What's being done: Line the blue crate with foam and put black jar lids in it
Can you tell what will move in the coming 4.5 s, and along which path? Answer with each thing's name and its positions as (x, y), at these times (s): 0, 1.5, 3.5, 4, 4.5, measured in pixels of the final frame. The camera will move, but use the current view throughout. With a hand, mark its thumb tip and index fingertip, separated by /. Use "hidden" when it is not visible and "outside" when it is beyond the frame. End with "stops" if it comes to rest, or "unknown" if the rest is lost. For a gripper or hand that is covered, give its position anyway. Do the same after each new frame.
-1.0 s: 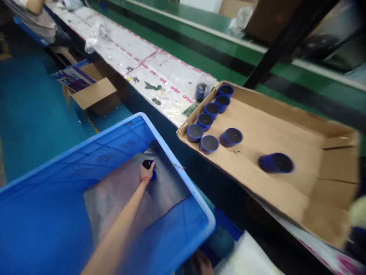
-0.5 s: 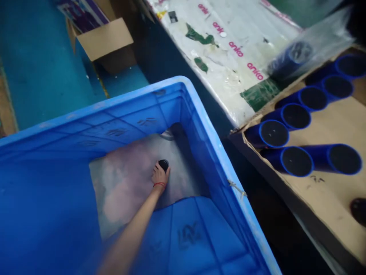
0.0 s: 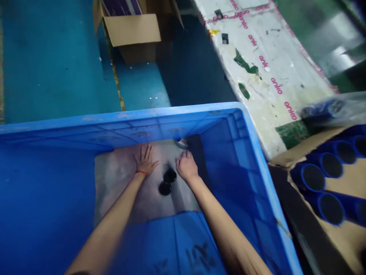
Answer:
left hand: (158, 161)/(155, 150) (128, 171)/(121, 161) unknown
right hand: (176, 158)/(180, 150) (181, 167)/(184, 158) outside unknown

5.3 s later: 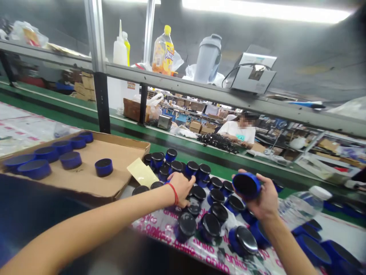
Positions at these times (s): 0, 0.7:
black jar lid with blue rim: (246, 186) (184, 152)
black jar lid with blue rim: (188, 188) (118, 149)
left hand: (191, 202)/(192, 181) (108, 164)/(106, 139)
right hand: (254, 170)/(239, 173) (181, 130)/(174, 145)

